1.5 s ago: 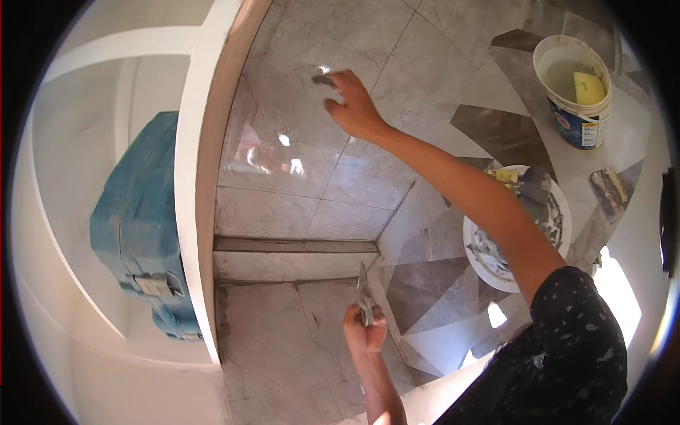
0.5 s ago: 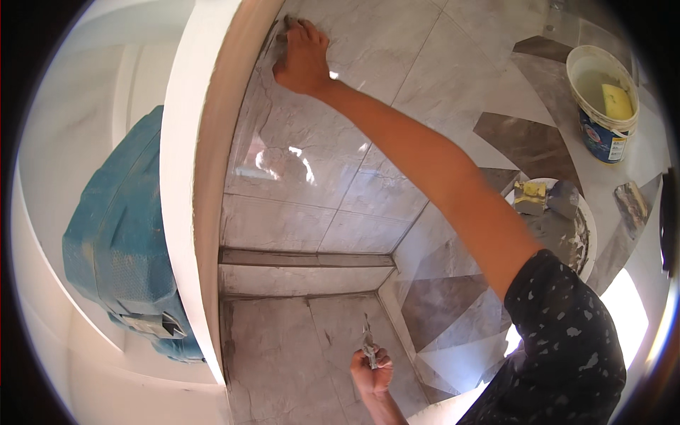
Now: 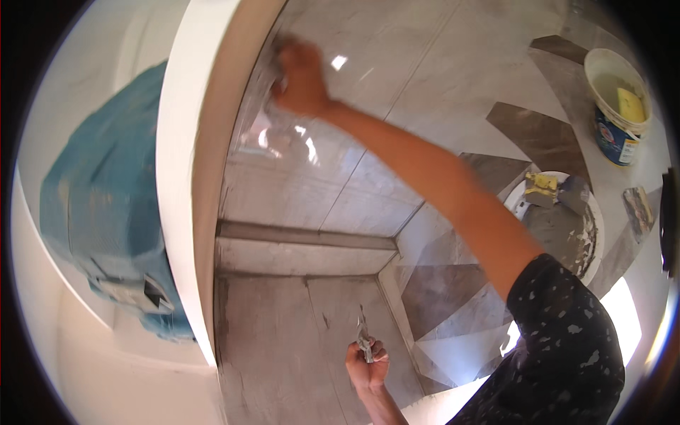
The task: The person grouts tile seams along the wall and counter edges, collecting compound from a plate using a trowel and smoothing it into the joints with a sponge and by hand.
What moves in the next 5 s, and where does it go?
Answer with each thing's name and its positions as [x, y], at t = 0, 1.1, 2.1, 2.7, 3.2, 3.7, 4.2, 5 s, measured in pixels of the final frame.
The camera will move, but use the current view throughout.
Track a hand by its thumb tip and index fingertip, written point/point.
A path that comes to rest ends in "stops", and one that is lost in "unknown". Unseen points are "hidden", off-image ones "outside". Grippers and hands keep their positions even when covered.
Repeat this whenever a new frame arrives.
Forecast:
wide metal putty knife: [363, 336] [401, 335] outside outside [510, 397] [517, 378] [516, 374] [495, 375]
left hand: [356, 344]/[364, 329] [398, 348]/[400, 346] outside outside [505, 417]/[509, 402] [505, 398]/[508, 382] [503, 396]/[505, 378] [489, 380]/[486, 366]
right hand: [276, 84]/[277, 60] [414, 336]/[377, 325] outside outside [536, 394]/[489, 404] [536, 343]/[503, 342] [528, 345]/[515, 342] [526, 328]/[504, 354]

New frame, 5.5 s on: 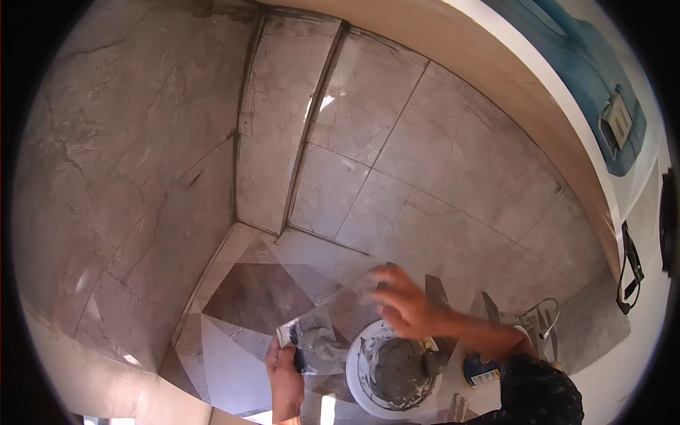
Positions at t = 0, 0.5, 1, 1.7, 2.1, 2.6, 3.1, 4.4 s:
wide metal putty knife: [310, 342] [280, 299] [276, 299] [278, 294] [273, 295] [350, 319] [381, 338] [501, 318]
small white bucket with blue label and sponge inside: [495, 359] [495, 359] [495, 359] [495, 359] [495, 359] [495, 359] [495, 359] [489, 345]
left hand: [292, 346]/[298, 331] [266, 301]/[271, 284] [263, 300]/[268, 284] [265, 295]/[271, 279] [261, 297]/[267, 281] [335, 316]/[344, 310] [372, 333]/[375, 323] [497, 318]/[496, 318]
right hand: [389, 304]/[367, 296] [381, 56]/[357, 34] [379, 48]/[358, 26] [452, 97]/[436, 67] [449, 90]/[433, 61] [418, 349]/[398, 315] [444, 383]/[446, 367] [520, 337]/[512, 334]

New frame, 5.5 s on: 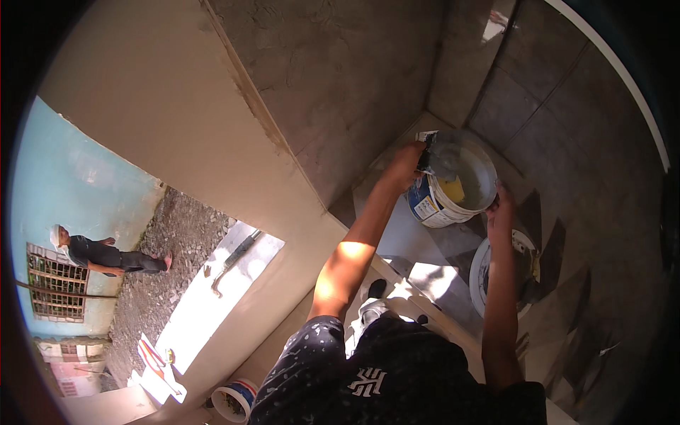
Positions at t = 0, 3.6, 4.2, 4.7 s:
wide metal putty knife: [433, 152] [540, 262] [539, 261] [539, 280]
white plate of grout: [504, 274] [551, 310] [560, 311] [560, 311]
yellow grout spreader: [534, 266] [534, 266] [556, 309] [533, 306]
small white bucket with blue label and sponge inside: [450, 181] [449, 199] stops
left hand: [423, 142]/[430, 144] [544, 248]/[543, 248] [542, 256]/[539, 257] [540, 277]/[540, 278]
right hand: [499, 184]/[496, 180] [568, 298]/[569, 297] [567, 325]/[571, 318] [542, 324]/[542, 323]

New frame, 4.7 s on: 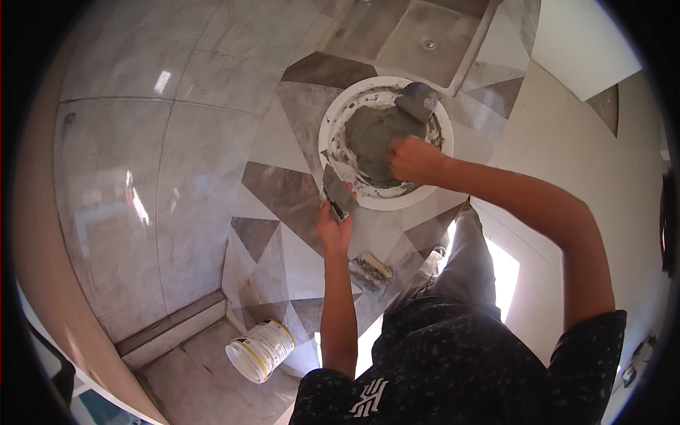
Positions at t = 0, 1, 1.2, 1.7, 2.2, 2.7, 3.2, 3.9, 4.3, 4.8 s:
wide metal putty knife: [337, 192] [345, 170] [305, 160] [322, 159] [283, 126] [249, 142] [203, 222] [211, 224] [209, 220] [201, 205]
yellow grout spreader: [393, 157] [382, 162] [413, 125] [361, 136] [357, 66] [266, 87] [96, 38] [104, 16] hidden hidden
left hand: [328, 199]/[336, 185] [327, 184]/[332, 172] [290, 184]/[290, 172] [306, 186]/[306, 171] [265, 134]/[276, 121] [233, 156]/[238, 140] [204, 234]/[204, 220] [212, 235]/[211, 221] [210, 233]/[208, 216] [203, 219]/[204, 206]
right hand: [411, 170]/[410, 166] [411, 171]/[376, 164] [414, 142]/[404, 128] [364, 146]/[351, 136] [379, 66]/[349, 53] [280, 83]/[269, 83] [103, 47]/[92, 44] [115, 27]/[107, 25] outside unknown

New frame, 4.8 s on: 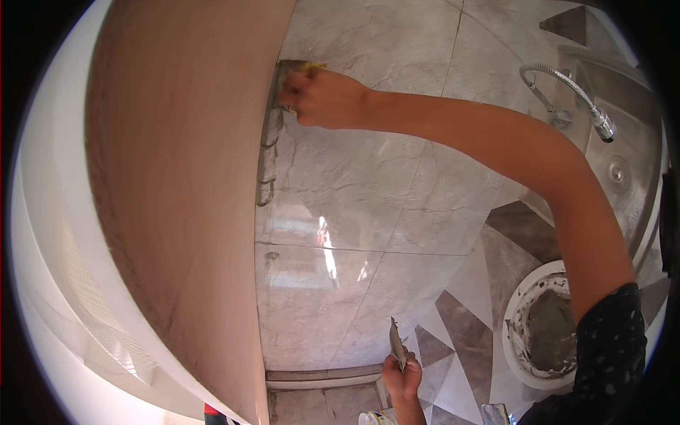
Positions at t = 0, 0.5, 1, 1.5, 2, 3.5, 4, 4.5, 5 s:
wide metal putty knife: [396, 344] [401, 344] [408, 336] [419, 324] [420, 325] [512, 202] [444, 238] [423, 288] [422, 292]
yellow grout spreader: [294, 85] [305, 40] [324, 1] outside outside [566, 158] outside outside outside
left hand: [395, 355]/[399, 347] [398, 355]/[401, 344] [405, 349]/[409, 334] [413, 338]/[415, 323] [417, 340]/[419, 325] [496, 206]/[496, 186] [437, 255]/[443, 239] [418, 303]/[423, 295] [417, 309]/[421, 294]
right hand: [321, 104]/[310, 104] [334, 54]/[327, 57] [339, 14]/[333, 13] outside outside [585, 161]/[574, 153] outside outside outside

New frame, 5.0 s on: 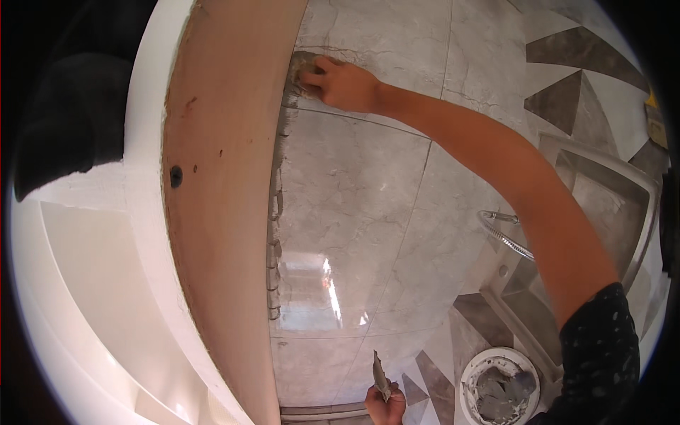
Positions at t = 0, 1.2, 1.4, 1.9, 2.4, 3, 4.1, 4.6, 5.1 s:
wide metal putty knife: [380, 376] [368, 361] [377, 398] [376, 424] outside outside [429, 420] [386, 415] outside
yellow grout spreader: [304, 74] [347, 64] [314, 33] [279, 132] [269, 281] [313, 403] [493, 421] stops
left hand: [377, 386]/[379, 378] [365, 370]/[373, 356] [374, 406]/[379, 397] outside/[376, 422] outside outside [416, 418]/[425, 405] [379, 418]/[384, 412] outside
right hand: [318, 87]/[307, 84] [371, 76]/[344, 70] [334, 44]/[314, 34] [292, 141]/[282, 131] [283, 287]/[279, 282] [329, 403]/[319, 401] [450, 424]/[433, 422] [374, 380]/[363, 372] [278, 302]/[269, 289]

